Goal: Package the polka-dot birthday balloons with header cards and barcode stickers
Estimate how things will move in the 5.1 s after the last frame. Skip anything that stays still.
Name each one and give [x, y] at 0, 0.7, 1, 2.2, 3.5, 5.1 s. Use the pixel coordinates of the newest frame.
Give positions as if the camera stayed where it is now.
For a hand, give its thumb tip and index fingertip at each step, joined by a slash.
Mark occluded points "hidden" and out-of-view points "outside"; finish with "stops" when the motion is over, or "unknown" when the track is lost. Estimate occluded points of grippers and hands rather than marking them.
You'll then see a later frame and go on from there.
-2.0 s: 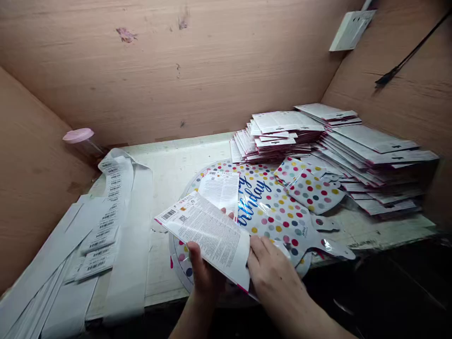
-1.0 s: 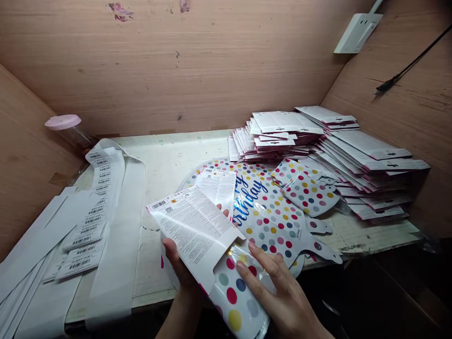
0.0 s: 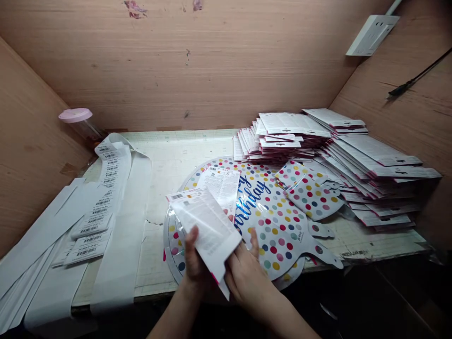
white printed card sleeve: [206, 231] [236, 238] [235, 234] [231, 231] [360, 157] [382, 152]
left hand: [196, 226]/[219, 211] [223, 231]/[217, 208] [243, 292]/[245, 245] [229, 272]/[232, 270] [209, 208]/[191, 197] unknown
right hand: [222, 264]/[214, 239] [262, 246]/[256, 242] [259, 252]/[253, 253] [251, 276]/[244, 274] [380, 186]/[366, 166] [300, 212]/[301, 195]

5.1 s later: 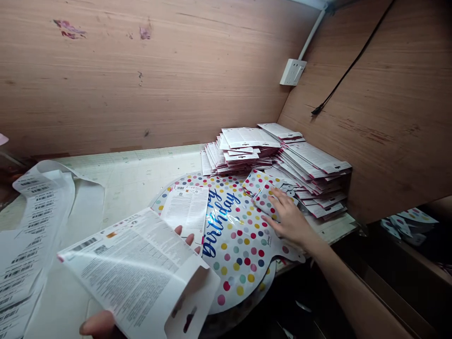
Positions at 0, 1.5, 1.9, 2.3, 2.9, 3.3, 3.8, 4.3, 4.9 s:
white printed card sleeve: hidden [198, 269] [197, 253] [197, 250] [202, 256] [201, 250] [268, 186] [310, 160] [310, 159]
white printed card sleeve: [186, 209] [186, 209] [186, 209] [186, 209] [186, 209] [186, 209] [186, 209] [175, 219] [188, 256]
right hand: [265, 220]/[263, 203] [204, 299]/[194, 279] [226, 262]/[218, 258] [221, 258]/[220, 264] [238, 325]/[239, 315] [223, 271]/[221, 271] [292, 211]/[284, 195] [300, 185]/[296, 177] [217, 257]/[206, 252]

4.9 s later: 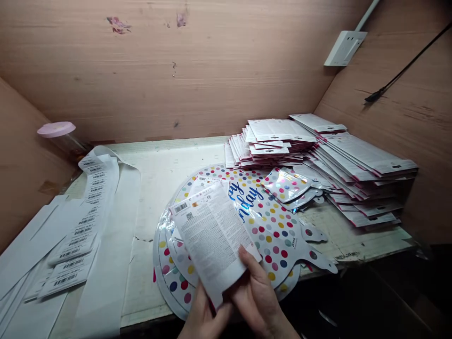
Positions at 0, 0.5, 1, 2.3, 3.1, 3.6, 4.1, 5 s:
white printed card sleeve: [213, 241] hidden hidden hidden [235, 267] [218, 247] stops
folded polka-dot foil balloon: [287, 184] [287, 184] [291, 189] [235, 307] hidden hidden hidden hidden
right hand: [241, 247]/[229, 240] [267, 218]/[265, 205] [277, 202]/[267, 188] [245, 321]/[224, 297] [200, 304]/[193, 269] [249, 287]/[236, 278] [239, 259]/[235, 262] [236, 258]/[237, 264]

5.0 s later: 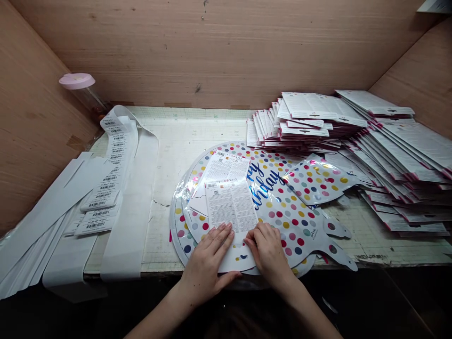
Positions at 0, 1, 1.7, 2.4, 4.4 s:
white printed card sleeve: [232, 221] [237, 226] [230, 218] [236, 224] [439, 146]
white printed card sleeve: [223, 172] [223, 172] [223, 172] [223, 172] [188, 224]
left hand: [238, 272]/[235, 232] [234, 279]/[236, 252] [221, 244]/[211, 250] [236, 254]/[243, 245] [174, 241]/[200, 206]
right hand: [248, 236]/[249, 242] [270, 294]/[276, 291] [243, 258]/[238, 240] [276, 268]/[257, 244] [290, 228]/[275, 235]

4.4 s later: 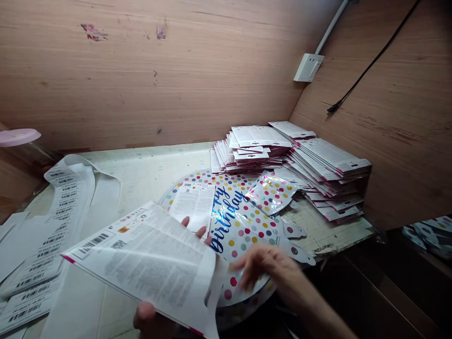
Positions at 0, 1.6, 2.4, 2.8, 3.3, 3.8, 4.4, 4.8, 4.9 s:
white printed card sleeve: [152, 268] [210, 265] [214, 246] [213, 247] [213, 247] [213, 249] [215, 249] [211, 243] [210, 240]
left hand: [136, 293]/[168, 245] [196, 270]/[224, 253] [215, 306]/[214, 267] [215, 304]/[213, 268] [216, 305]/[210, 264] [216, 305]/[209, 264] [215, 306]/[212, 271] [203, 287]/[207, 290] [202, 278]/[199, 280]
right hand: [246, 244]/[240, 254] [213, 300]/[210, 268] [233, 262]/[230, 268] [234, 261]/[231, 265] [234, 263]/[230, 266] [232, 262]/[231, 267] [242, 313]/[246, 316] [232, 279]/[227, 282] [230, 268]/[229, 270]

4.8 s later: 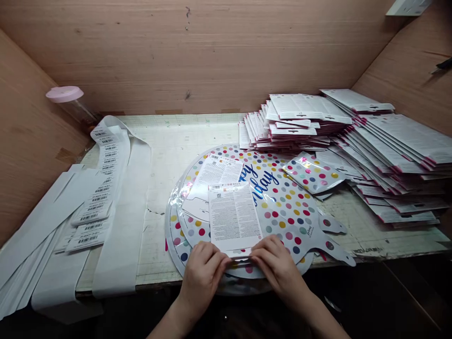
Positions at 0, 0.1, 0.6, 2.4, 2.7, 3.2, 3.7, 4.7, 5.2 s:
white printed card sleeve: [234, 218] [234, 216] [263, 211] [427, 139] stops
white printed card sleeve: [215, 178] [215, 178] [215, 178] hidden [189, 224] [195, 225] [199, 224] [195, 215] [236, 226]
folded polka-dot foil balloon: [313, 173] [313, 173] [313, 173] [313, 173] [311, 174] [307, 173] [303, 174] [242, 264] hidden
left hand: [225, 257]/[228, 260] [225, 248]/[220, 249] [224, 215]/[228, 213] unknown
right hand: [255, 256]/[250, 258] [253, 246]/[252, 247] [298, 229]/[288, 211] [290, 196]/[288, 199] [303, 183]/[299, 166] [283, 185]/[282, 165] [298, 177]/[285, 165] [244, 291]/[234, 249] [261, 277]/[248, 270]

